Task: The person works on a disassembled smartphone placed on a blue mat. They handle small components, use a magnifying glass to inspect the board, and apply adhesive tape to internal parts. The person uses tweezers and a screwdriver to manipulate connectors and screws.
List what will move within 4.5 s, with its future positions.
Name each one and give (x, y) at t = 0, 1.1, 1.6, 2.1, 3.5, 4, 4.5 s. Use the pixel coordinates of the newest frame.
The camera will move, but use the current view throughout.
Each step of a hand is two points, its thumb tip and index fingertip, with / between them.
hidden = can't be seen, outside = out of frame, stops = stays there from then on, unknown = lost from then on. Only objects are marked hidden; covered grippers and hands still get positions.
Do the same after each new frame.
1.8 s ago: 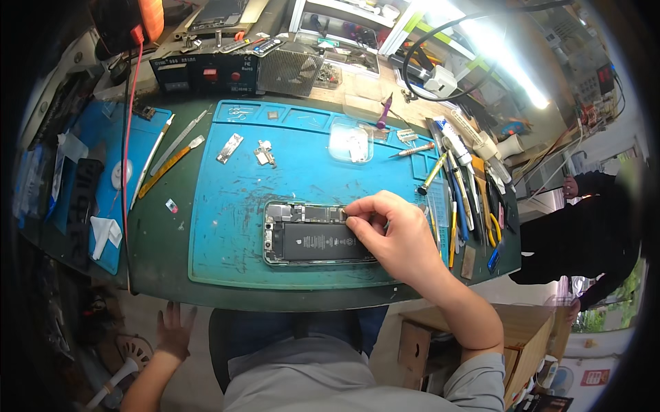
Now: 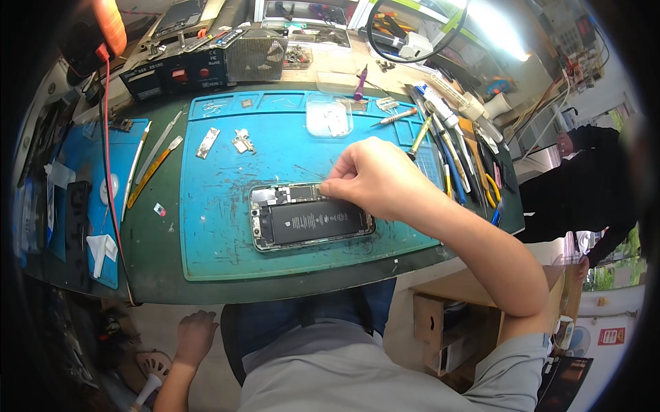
blue and white parts pouch: (52, 216) (52, 216) (52, 216) (28, 239) (260, 371) (249, 347) (241, 335)
left hand: (217, 327)/(213, 318) (209, 318)/(203, 308) unknown
right hand: (325, 192)/(341, 191) (337, 167)/(364, 164) (371, 166)/(384, 173) (385, 204)/(394, 211) (259, 370)/(248, 360) (271, 355)/(269, 353) (273, 344)/(269, 334)

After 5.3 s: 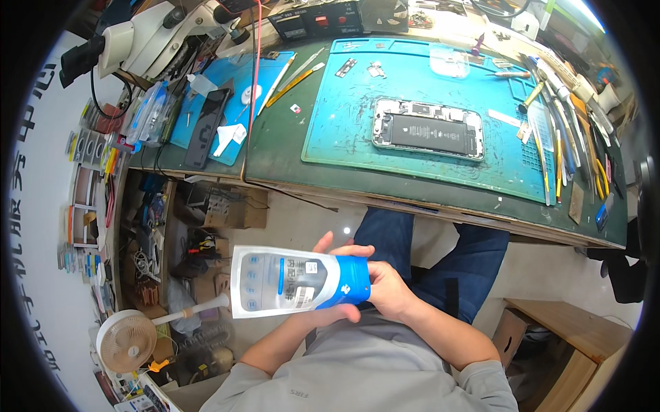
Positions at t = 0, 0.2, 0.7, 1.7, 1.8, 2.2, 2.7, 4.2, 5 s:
blue and white parts pouch: (299, 281) (296, 268) (271, 258) (298, 89) stops
black phone flex cable: hidden hidden (351, 261) (385, 251) (381, 257) (419, 233) (438, 176) (478, 114) (487, 140)
left hand: (349, 330)/(329, 228) (337, 315)/(331, 221) (278, 295)/(289, 214) (329, 209)/(334, 196) (367, 248)/(372, 229) (389, 206)/(394, 229) (404, 207)/(410, 208) (428, 169)/(438, 100) (454, 198)/(457, 150)
right hand: (340, 290)/(329, 279) (339, 285)/(331, 278) (354, 258)/(346, 264) (390, 253)/(391, 240) (385, 259)/(390, 248) (423, 221)/(419, 215) (436, 162)/(434, 155) (488, 120)/(478, 115) (469, 137)/(458, 124)

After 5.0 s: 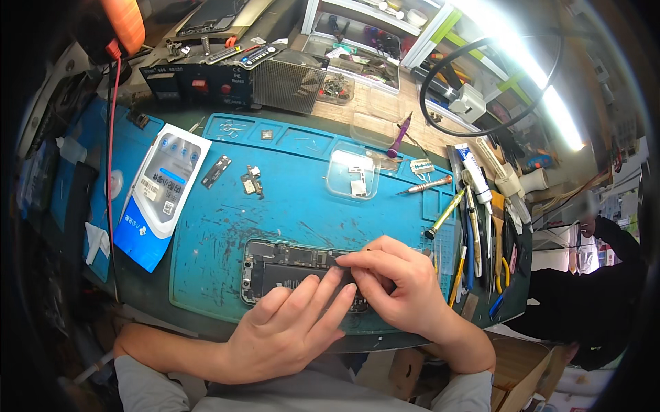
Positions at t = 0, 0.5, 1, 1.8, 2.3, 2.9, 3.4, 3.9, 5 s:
black phone flex cable: (377, 280) (375, 271) (370, 266) (367, 263) stops
left hand: (334, 330)/(341, 288) (319, 323)/(319, 291) (317, 319)/(322, 274) (311, 320)/(319, 273) unknown
right hand: (358, 271)/(347, 259) (365, 276)/(346, 261) (366, 283)/(351, 265) unknown

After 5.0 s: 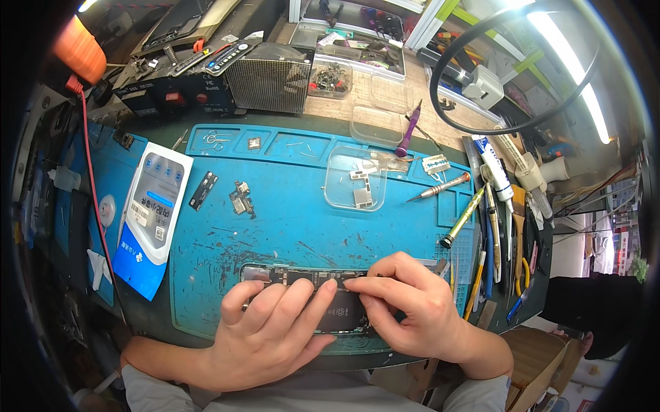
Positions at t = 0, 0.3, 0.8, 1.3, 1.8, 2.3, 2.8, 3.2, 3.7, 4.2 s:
left hand: (324, 337)/(325, 289) (321, 336)/(324, 290) (321, 333)/(322, 292) (324, 335)/(312, 295) (324, 335)/(321, 291) stops
right hand: (370, 299)/(355, 282) (369, 299)/(355, 282) (369, 297)/(354, 282) (370, 298)/(355, 280) (369, 300)/(355, 283) (364, 304)/(341, 284) (367, 303)/(341, 280) stops

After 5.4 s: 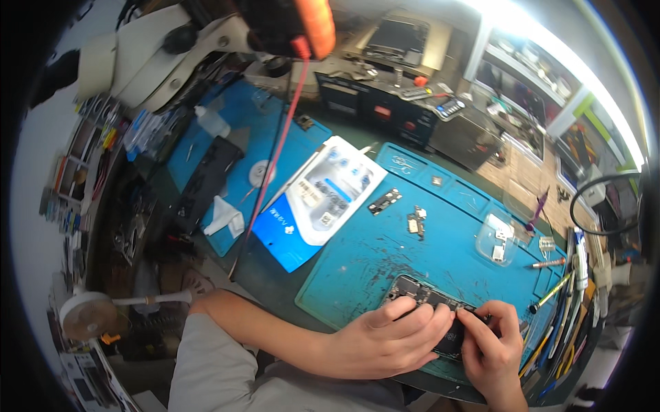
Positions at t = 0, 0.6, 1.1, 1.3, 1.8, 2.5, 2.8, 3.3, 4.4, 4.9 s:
black phone flex cable: (478, 317) (486, 314) (489, 320) (483, 318) (491, 317) (506, 323) (505, 319) (506, 316) (481, 336) (478, 337)
right hand: (472, 335)/(463, 312) (480, 330)/(470, 310) (474, 336)/(467, 313) (469, 333)/(464, 309) (487, 324)/(487, 304) (484, 348)/(485, 341) (485, 337)/(486, 334) (488, 332)/(488, 331) (463, 328)/(467, 315) (461, 328)/(464, 314)

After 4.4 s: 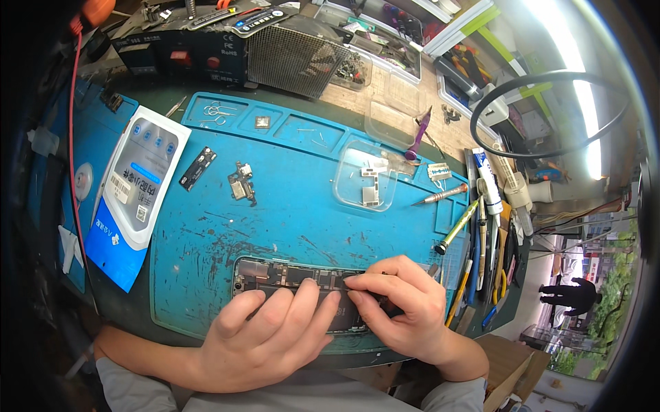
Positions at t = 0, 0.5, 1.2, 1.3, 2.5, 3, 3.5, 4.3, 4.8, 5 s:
right hand: (355, 293)/(353, 279) (352, 293)/(348, 280) (355, 299)/(340, 281) stops

